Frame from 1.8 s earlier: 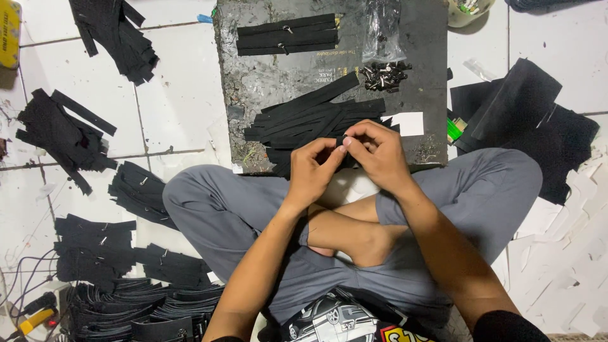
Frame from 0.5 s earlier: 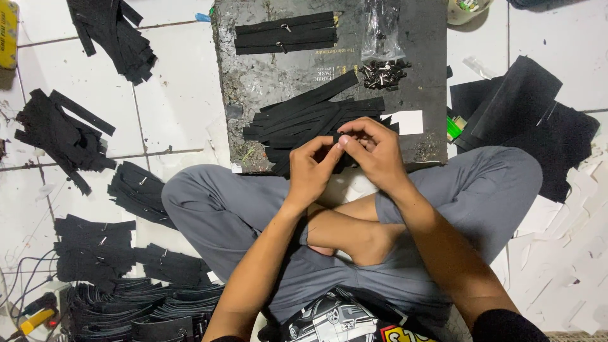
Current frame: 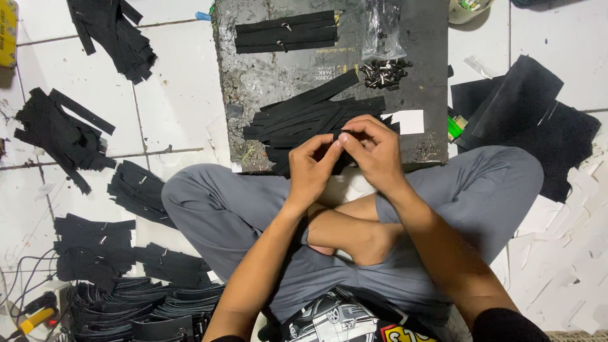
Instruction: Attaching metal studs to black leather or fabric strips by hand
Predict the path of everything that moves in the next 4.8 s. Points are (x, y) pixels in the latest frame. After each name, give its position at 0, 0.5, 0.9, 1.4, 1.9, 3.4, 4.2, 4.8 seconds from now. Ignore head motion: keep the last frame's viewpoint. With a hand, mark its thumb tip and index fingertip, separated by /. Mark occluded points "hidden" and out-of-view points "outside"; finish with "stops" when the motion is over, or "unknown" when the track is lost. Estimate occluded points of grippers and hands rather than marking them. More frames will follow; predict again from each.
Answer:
black zipper strip: (342, 160) (340, 157) (331, 145) (334, 142) (326, 138) (290, 42) stops
black zipper strip: hidden hidden hidden hidden hidden hidden (353, 140) (342, 151)
small metal zipper slider: hidden hidden hidden (335, 142) hidden (292, 45) stops
left hand: (339, 143)/(341, 143) (330, 140)/(335, 132) (309, 134)/(313, 131) (315, 135)/(314, 133) (296, 130)/(295, 138) (294, 112)/(292, 100) (337, 162)/(343, 147) (334, 138)/(333, 137)
right hand: (343, 136)/(342, 133) (343, 141)/(343, 141) (337, 158)/(338, 157) (345, 152)/(338, 129) (342, 145)/(339, 142) (322, 110)/(317, 98) (347, 124)/(338, 139) (342, 136)/(343, 125)

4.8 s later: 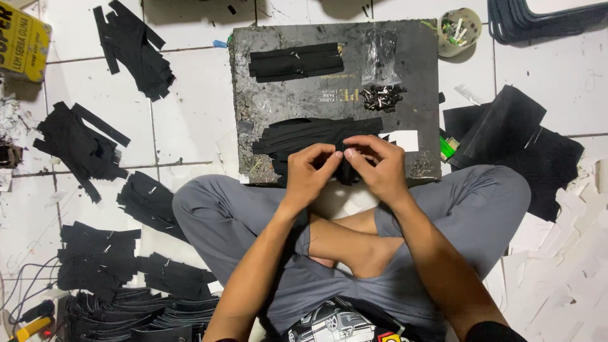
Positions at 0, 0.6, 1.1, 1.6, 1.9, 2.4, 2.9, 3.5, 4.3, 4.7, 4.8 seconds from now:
small metal zipper slider: hidden hidden hidden (372, 104) (367, 130) (352, 144) (348, 145) (351, 143) (342, 152) stops
right hand: (346, 153)/(347, 143) (345, 156)/(344, 151) (373, 126)/(370, 121) (375, 109)/(374, 106) (372, 130)/(364, 119) (353, 147)/(352, 135) (354, 145)/(353, 139) (355, 143)/(355, 137) (348, 152)/(347, 146) (348, 155)/(347, 149) (347, 156)/(346, 150)

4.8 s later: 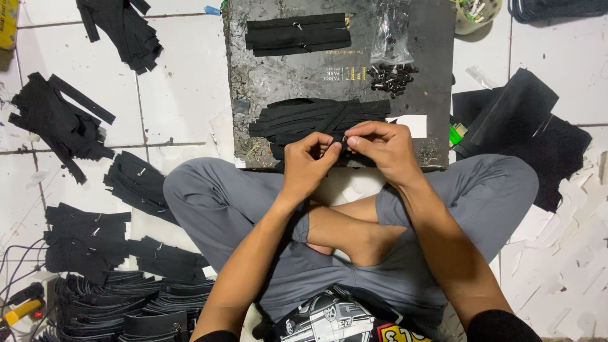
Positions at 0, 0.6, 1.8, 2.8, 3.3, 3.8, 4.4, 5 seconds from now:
small metal zipper slider: (345, 139) (344, 140) hidden (340, 131) hidden hidden hidden (332, 138)
left hand: (337, 147)/(335, 149) (337, 143)/(337, 147) (335, 145)/(336, 147) (335, 142)/(336, 140) (339, 143)/(339, 143) (338, 140)/(337, 141) (337, 142)/(337, 141) (312, 128)/(316, 126)
right hand: (351, 142)/(350, 135) (348, 144)/(347, 136) (346, 141)/(343, 136) (351, 136)/(350, 126) (344, 140)/(343, 135) (342, 138)/(342, 134) (342, 147)/(343, 144) (342, 148)/(339, 141)

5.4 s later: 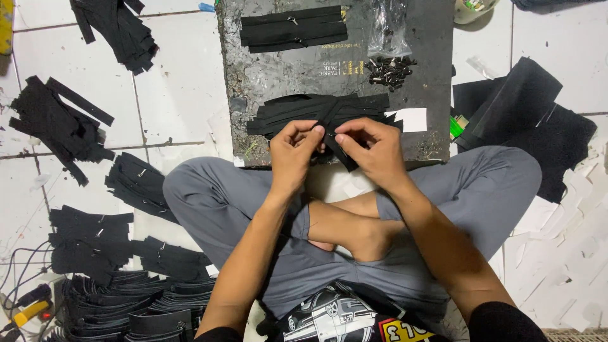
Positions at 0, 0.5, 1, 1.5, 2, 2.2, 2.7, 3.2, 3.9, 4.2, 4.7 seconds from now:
black zipper strip: (335, 147) (332, 145) (328, 131) (329, 133) (328, 134) (326, 136) (328, 136) (321, 122) (294, 19) stops
small metal zipper slider: (331, 135) (331, 134) (332, 134) hidden hidden hidden hidden (321, 122) (294, 18) stops
left hand: (320, 130)/(317, 124) (320, 131)/(317, 125) (300, 121)/(297, 116) (314, 128)/(312, 133) (313, 128)/(311, 130) (309, 126)/(306, 128) (311, 126)/(310, 131) (287, 122)/(282, 129) (239, 41)/(219, 26) (290, 109)/(291, 99) (341, 130)/(338, 124)
right hand: (340, 141)/(339, 133) (336, 141)/(337, 133) (347, 141)/(342, 119) (341, 138)/(342, 134) (339, 139)/(337, 137) (340, 141)/(339, 139) (340, 143)/(339, 140) (365, 122)/(365, 106) (356, 26)/(353, 3) (329, 105)/(329, 84) (345, 120)/(349, 95)

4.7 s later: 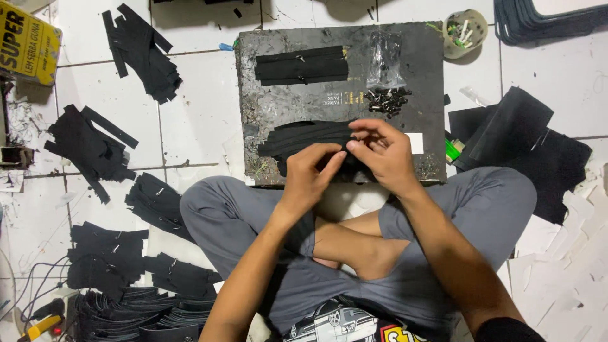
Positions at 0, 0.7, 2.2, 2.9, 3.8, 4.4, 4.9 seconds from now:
black zipper strip: (348, 163) (350, 171) (370, 173) (365, 174) (363, 177) (356, 175) (354, 176)
small metal zipper slider: hidden hidden hidden hidden (390, 125) (363, 158) (356, 162)
left hand: (345, 157)/(342, 151) (345, 156)/(347, 160) (364, 161)/(363, 161) (358, 162)/(360, 162) (355, 170)/(356, 170) (348, 167)/(350, 167) (348, 170)/(347, 172)
right hand: (349, 148)/(352, 126) (356, 161)/(355, 154) (398, 134)/(397, 125) (394, 129)/(397, 124) (392, 128)/(393, 124) (369, 158)/(366, 154) (363, 165)/(361, 159)

